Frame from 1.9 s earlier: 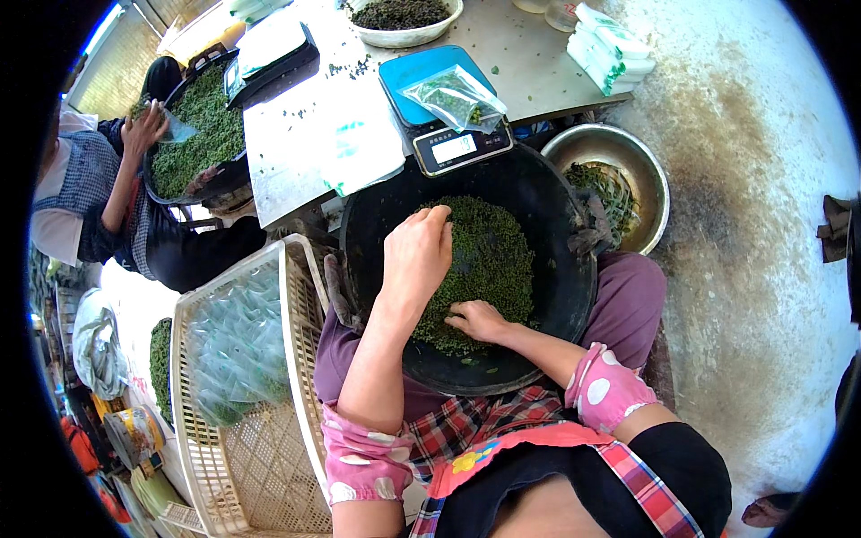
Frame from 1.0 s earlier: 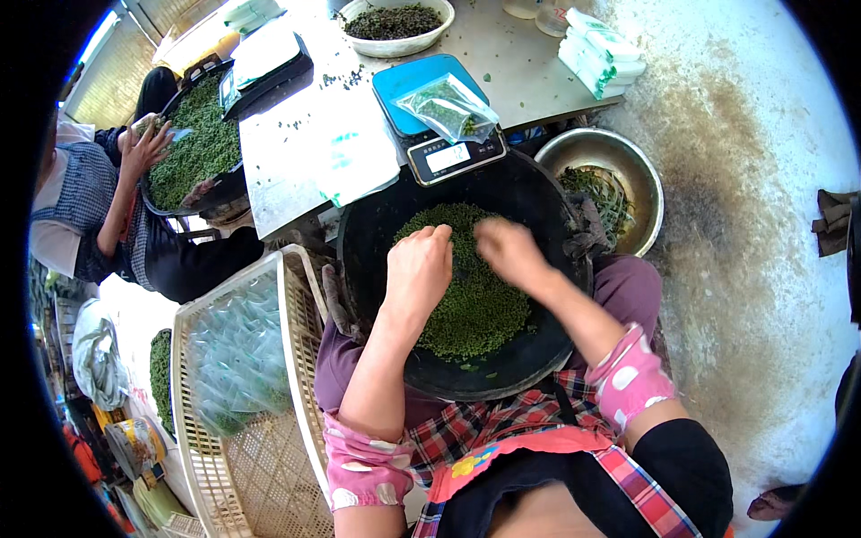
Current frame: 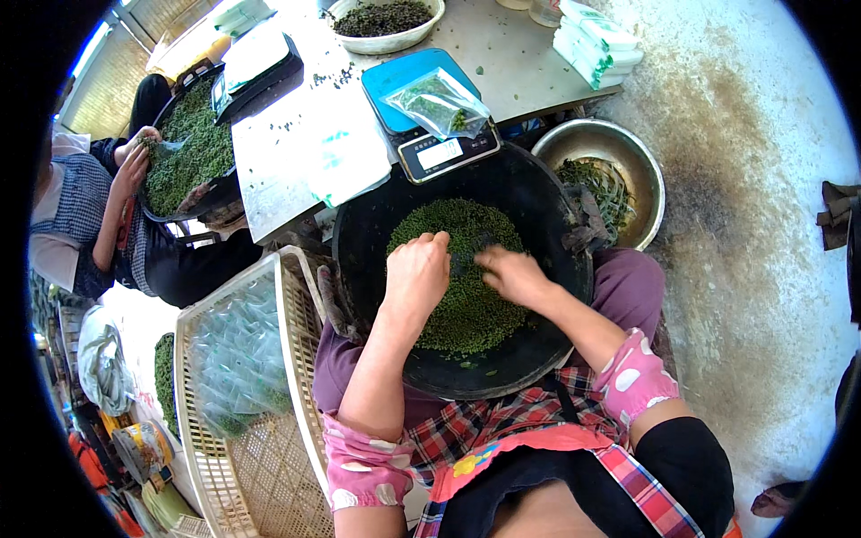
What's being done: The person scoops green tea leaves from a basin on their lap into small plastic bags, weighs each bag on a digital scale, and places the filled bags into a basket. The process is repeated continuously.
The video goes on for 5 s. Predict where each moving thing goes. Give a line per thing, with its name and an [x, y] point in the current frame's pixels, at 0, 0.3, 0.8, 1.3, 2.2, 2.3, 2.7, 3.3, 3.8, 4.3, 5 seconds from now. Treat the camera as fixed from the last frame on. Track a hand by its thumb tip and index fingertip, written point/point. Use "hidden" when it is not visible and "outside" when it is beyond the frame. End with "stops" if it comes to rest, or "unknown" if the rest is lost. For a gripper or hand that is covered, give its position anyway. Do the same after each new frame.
small clear plastic bag of tea leaves: [437, 105] [438, 97] [423, 185] [448, 216] [296, 334] [259, 371] [229, 411] [219, 411] [226, 412] stops
left hand: [443, 254]/[439, 249] [441, 252]/[438, 243] [430, 216]/[408, 197] [471, 242]/[450, 220] [307, 349]/[307, 327] [267, 377]/[262, 361] [251, 409]/[240, 409] [221, 412]/[217, 413] [288, 250]/[287, 223] [340, 195]/[339, 179] [304, 177]/[302, 165]
right hand: [487, 277]/[482, 259] [453, 133]/[449, 111] [443, 199]/[436, 182] [486, 223]/[463, 220] [359, 284]/[322, 251] [385, 263]/[358, 235] [483, 266]/[474, 255] [429, 289]/[423, 272] [459, 300]/[455, 296] [468, 311]/[465, 303] [457, 303]/[456, 302]

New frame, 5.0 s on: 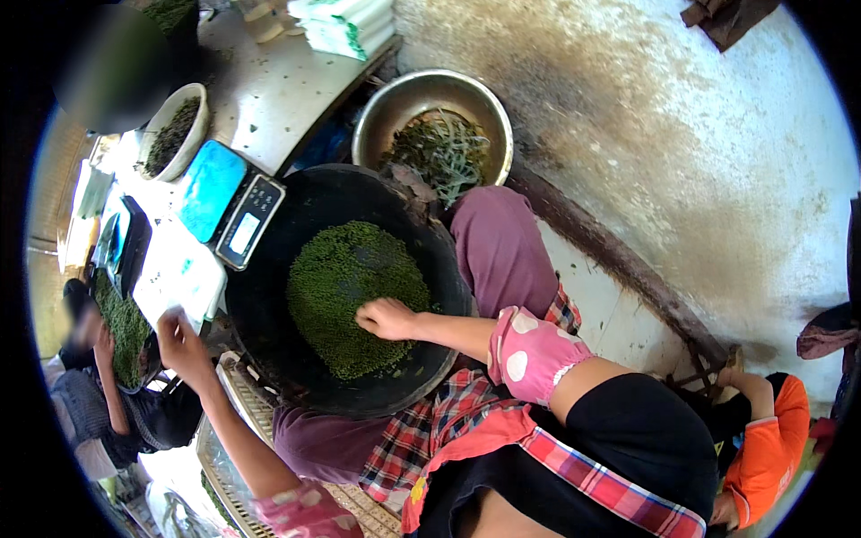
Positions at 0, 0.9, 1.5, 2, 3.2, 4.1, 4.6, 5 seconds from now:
small clear plastic bag of tea leaves: [192, 289] [252, 289] [285, 288] [318, 288] [309, 282] [314, 285] [314, 278] [308, 268]
handful of green tea leaves: hidden hidden [410, 311] [350, 281] [339, 280] [305, 292] [316, 284] hidden
left hand: [180, 315]/[173, 308] [251, 300]/[246, 315] [280, 296]/[278, 275] [313, 300]/[315, 292] [320, 302]/[316, 276] [313, 303]/[310, 272] [310, 300]/[301, 265] [316, 299]/[306, 265]
right hand: [365, 325]/[365, 324] [318, 274]/[322, 257] [416, 341]/[399, 321] [332, 266]/[331, 269] [358, 298]/[334, 293] [305, 294]/[294, 282] [338, 302]/[322, 294] [317, 275]/[319, 268]

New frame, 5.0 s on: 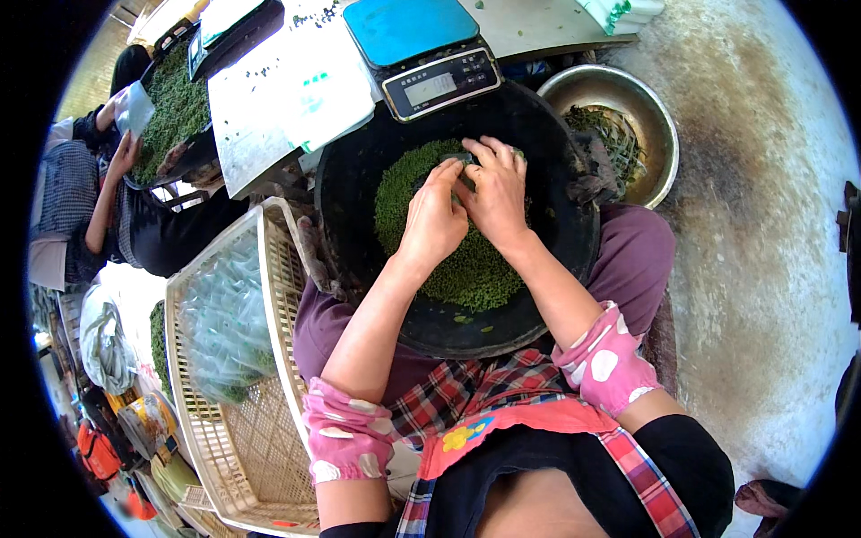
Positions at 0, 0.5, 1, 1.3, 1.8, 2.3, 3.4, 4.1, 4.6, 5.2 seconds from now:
small clear plastic bag of tea leaves: [459, 167] [459, 173] [462, 188] [467, 217] [478, 196] [474, 204] [470, 204] [471, 196] [510, 52] [430, 28]
thin green stem: hidden hidden [469, 178] [503, 141] hidden hidden hidden hidden hidden hidden
left hand: [447, 202]/[458, 163] [458, 192]/[457, 161] [457, 192]/[461, 186] [458, 212]/[460, 207] [481, 190]/[476, 179] [475, 194]/[469, 192] [453, 212]/[465, 182] [452, 204]/[468, 176] [409, 140]/[413, 140] [443, 201]/[439, 169]
right hand: [459, 180]/[465, 174] [464, 186]/[461, 176] [471, 187]/[474, 184] [524, 133]/[518, 119] [492, 189]/[491, 183] [496, 181]/[503, 176] [458, 310]/[452, 286] [477, 232]/[474, 219] [513, 68]/[505, 54] [437, 289]/[449, 280]

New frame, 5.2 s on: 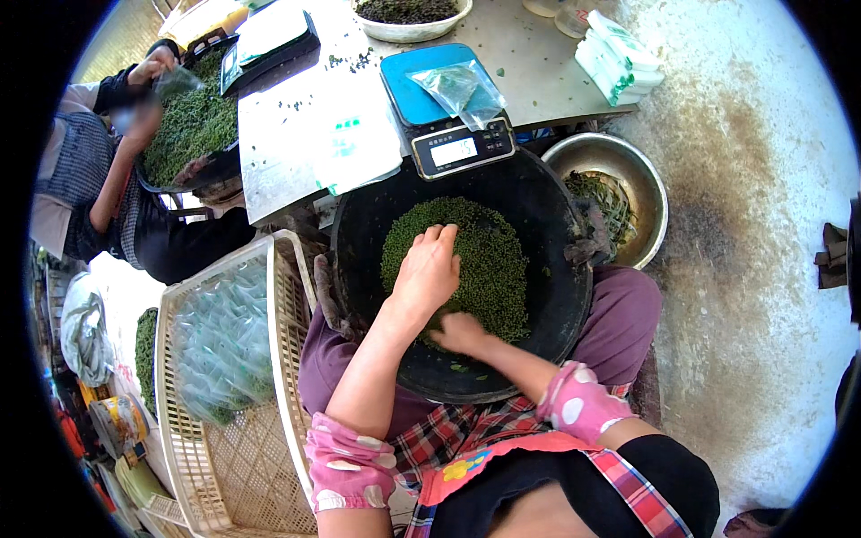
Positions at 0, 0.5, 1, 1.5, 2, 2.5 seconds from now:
left hand: [453, 255]/[452, 225] [442, 274]/[442, 261] stops
right hand: [433, 337]/[445, 329] [458, 315]/[451, 304] [495, 280]/[488, 278] [492, 113]/[486, 97] [441, 335]/[443, 330] [471, 241]/[473, 213]

